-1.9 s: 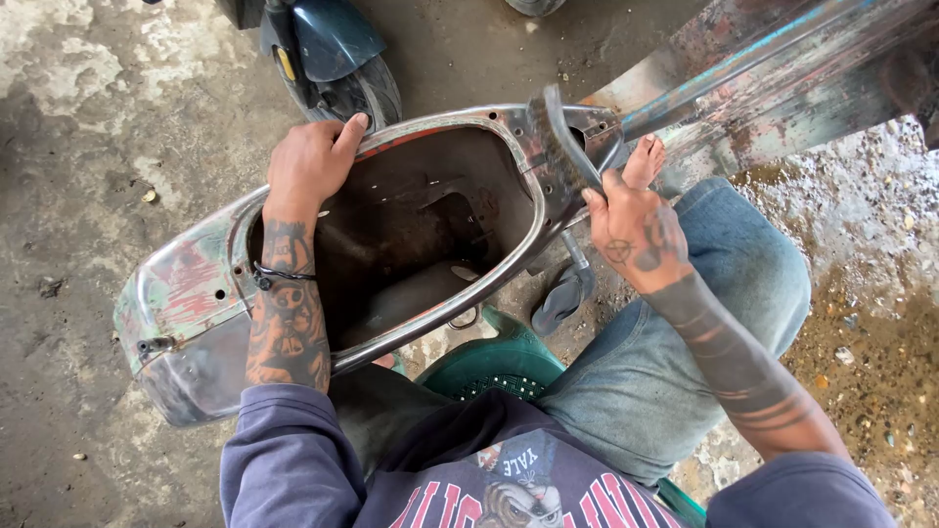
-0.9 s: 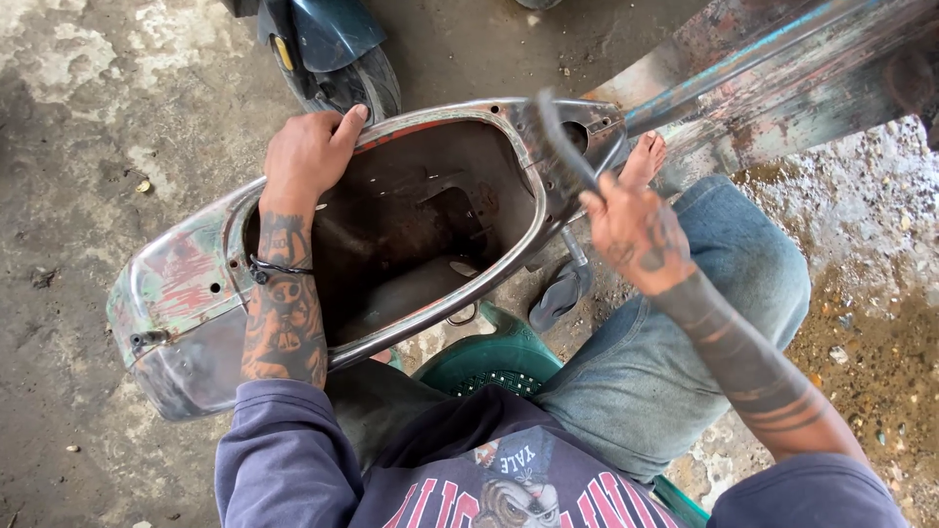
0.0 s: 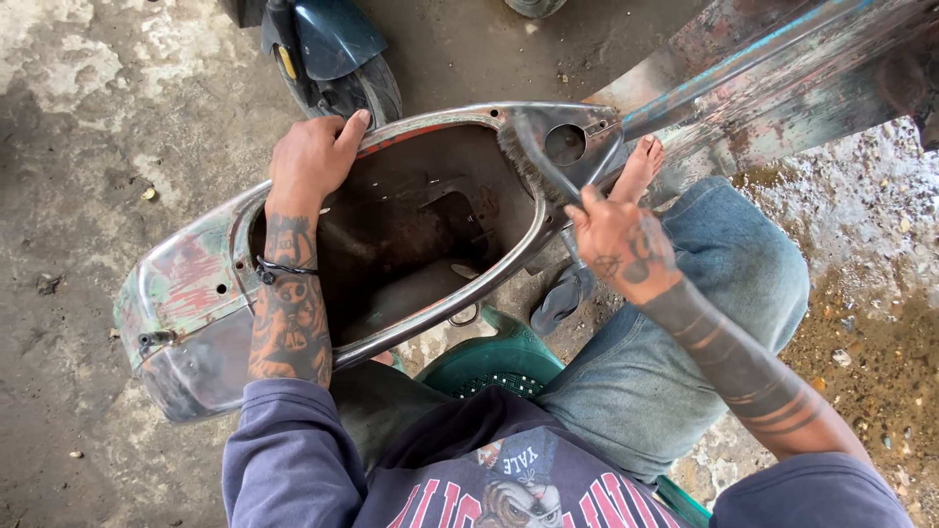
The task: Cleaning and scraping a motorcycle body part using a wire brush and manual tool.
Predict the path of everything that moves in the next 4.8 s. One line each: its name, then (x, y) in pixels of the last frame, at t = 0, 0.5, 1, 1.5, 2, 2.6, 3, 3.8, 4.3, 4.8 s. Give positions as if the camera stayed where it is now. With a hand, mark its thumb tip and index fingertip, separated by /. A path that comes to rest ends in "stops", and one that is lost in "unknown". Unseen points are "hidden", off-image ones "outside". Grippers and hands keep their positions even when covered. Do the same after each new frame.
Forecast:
wire brush with red handle: (552, 172) (557, 172) (562, 169) (561, 170) (559, 173) (568, 167) (559, 174) (569, 167) (584, 152) (581, 152)
right hand: (572, 209)/(584, 194) (577, 206)/(594, 202) (581, 205)/(596, 197) (578, 207)/(595, 199) (576, 209)/(595, 202) (582, 204)/(597, 192) (578, 209)/(591, 194) (585, 205)/(598, 189) (597, 187)/(610, 192) (591, 191)/(610, 184)

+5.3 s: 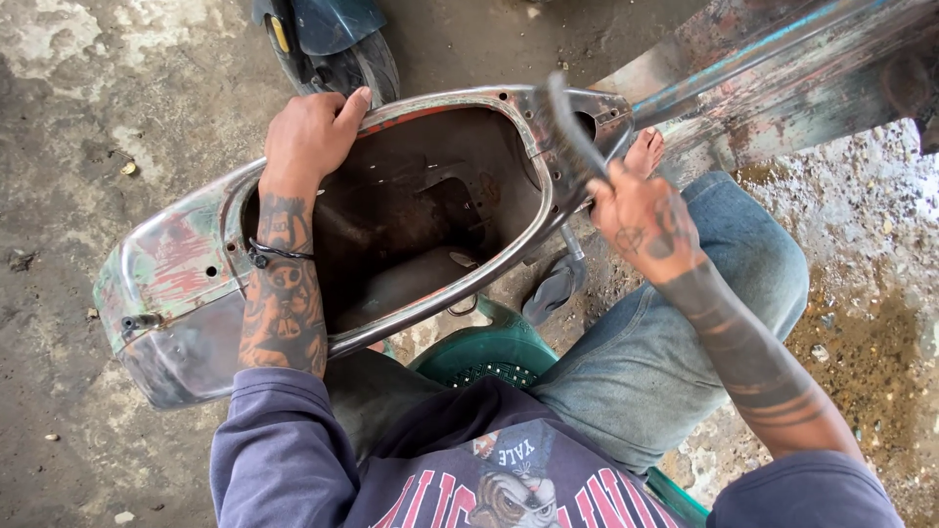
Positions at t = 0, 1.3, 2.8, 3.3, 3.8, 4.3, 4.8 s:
wire brush with red handle: (584, 145) (588, 141) (559, 167) (560, 163) (569, 159) (580, 148) (587, 142)
right hand: (596, 185)/(608, 182) (600, 182)/(609, 180) (573, 197)/(592, 189) (577, 200)/(595, 193) (585, 196)/(605, 187) (591, 189)/(608, 176) (596, 181)/(611, 173)

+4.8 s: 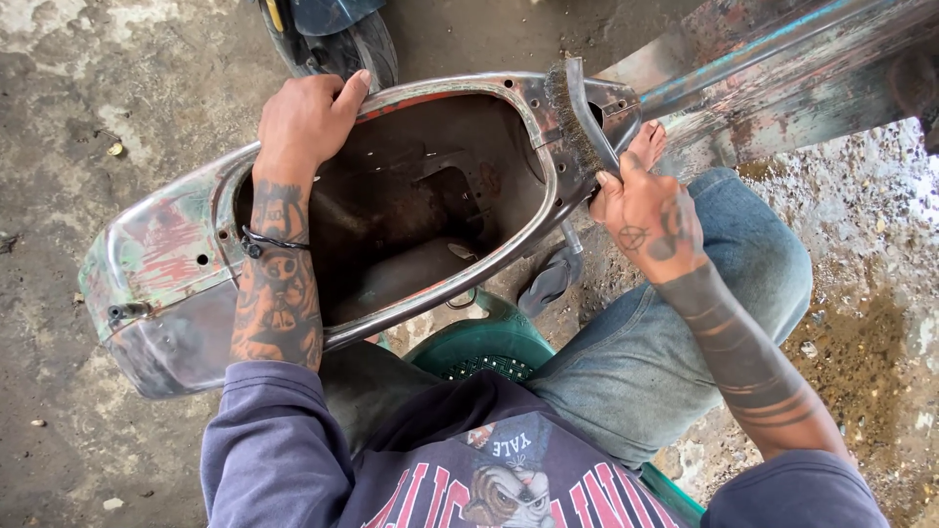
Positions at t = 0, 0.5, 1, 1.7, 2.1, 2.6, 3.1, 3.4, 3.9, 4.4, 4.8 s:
wire brush with red handle: (596, 135) (587, 146) (568, 159) (598, 133) (568, 170) (588, 148) (610, 135) (605, 132) (594, 138) (577, 154) (591, 139)
right hand: (604, 176)/(619, 168) (600, 190)/(601, 187) (584, 200)/(601, 186) (604, 168)/(617, 160) (577, 207)/(595, 212) (599, 191)/(628, 148) (609, 175)/(617, 169) (613, 171)/(624, 166) (600, 177)/(607, 176) (585, 193)/(598, 197) (598, 178)/(606, 187)

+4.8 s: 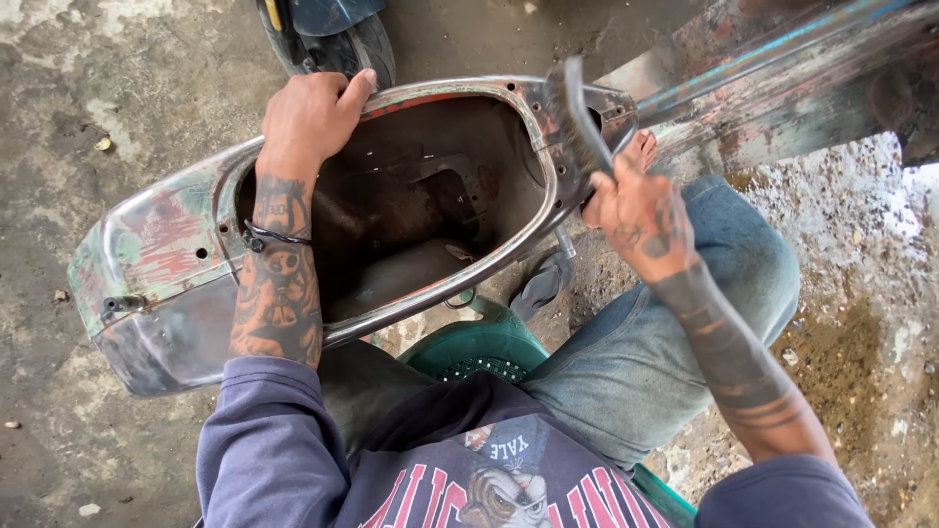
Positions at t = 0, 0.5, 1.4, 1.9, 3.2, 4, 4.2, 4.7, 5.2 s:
wire brush with red handle: (593, 138) (755, 79) (781, 116) (701, 121) (604, 144) (596, 131) (574, 154) (584, 154) (576, 158)
left hand: (369, 74)/(348, 109) (393, 82)/(369, 44) (565, 243)/(590, 166) (472, 140)/(453, 69) (405, 103)/(357, 114) (407, 102)/(361, 112) stops
right hand: (600, 176)/(607, 185) (727, 104)/(725, 125) (785, 137)/(755, 165) (694, 149)/(685, 162) (602, 185)/(613, 195) (591, 174)/(608, 184) (583, 181)/(603, 187) (595, 184)/(617, 173) (591, 187)/(603, 197)

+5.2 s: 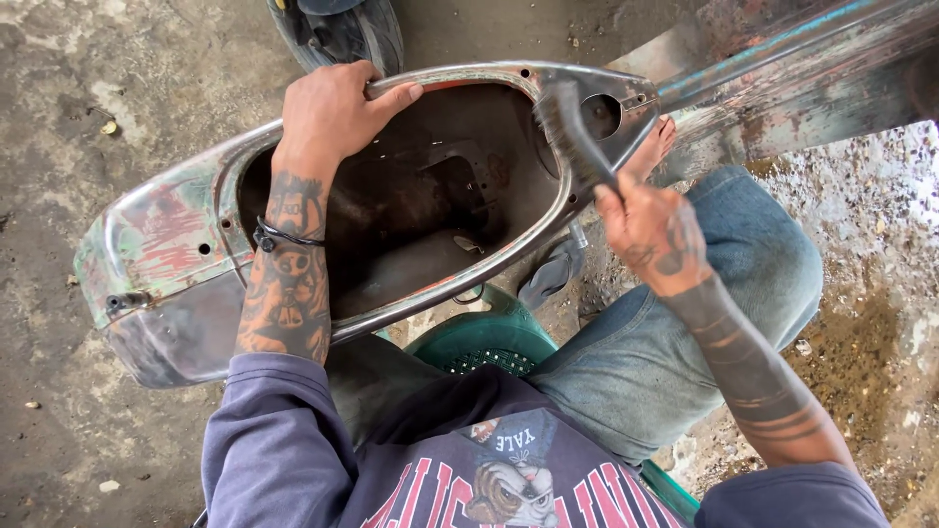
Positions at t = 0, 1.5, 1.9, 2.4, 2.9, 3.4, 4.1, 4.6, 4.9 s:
wire brush with red handle: (590, 151) (579, 153) (608, 135) (609, 127) (606, 132) (610, 131) (614, 131) (613, 130) (623, 120)

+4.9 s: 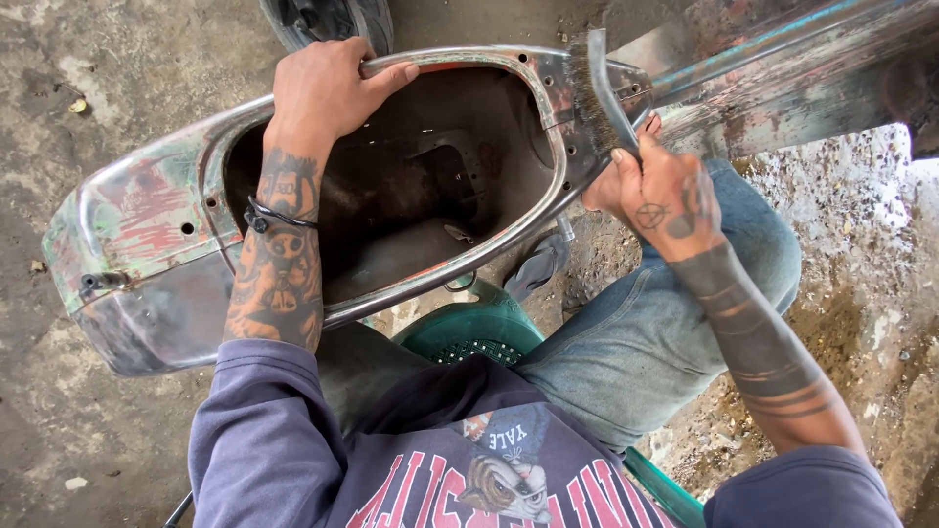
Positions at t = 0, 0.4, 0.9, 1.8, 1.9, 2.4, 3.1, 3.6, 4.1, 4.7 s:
wire brush with red handle: (616, 113) (598, 134) (597, 129) (599, 122) (602, 127) (605, 127) (766, 67) (792, 139) (792, 164) (783, 145)
left hand: (414, 74)/(362, 80) (414, 75)/(360, 80) (413, 75)/(359, 81) (412, 73)/(357, 81) (411, 75)/(357, 82) (414, 74)/(360, 80) (422, 69)/(380, 10) (561, 214)/(574, 141) (560, 217)/(572, 158) (573, 255)/(574, 203)
right hand: (604, 167)/(612, 175) (605, 170)/(614, 172) (601, 169)/(610, 175) (601, 170)/(610, 178) (602, 170)/(611, 181) (604, 171)/(610, 183) (730, 92)/(728, 117) (803, 163)/(761, 190) (808, 182)/(768, 207) (795, 165)/(755, 189)

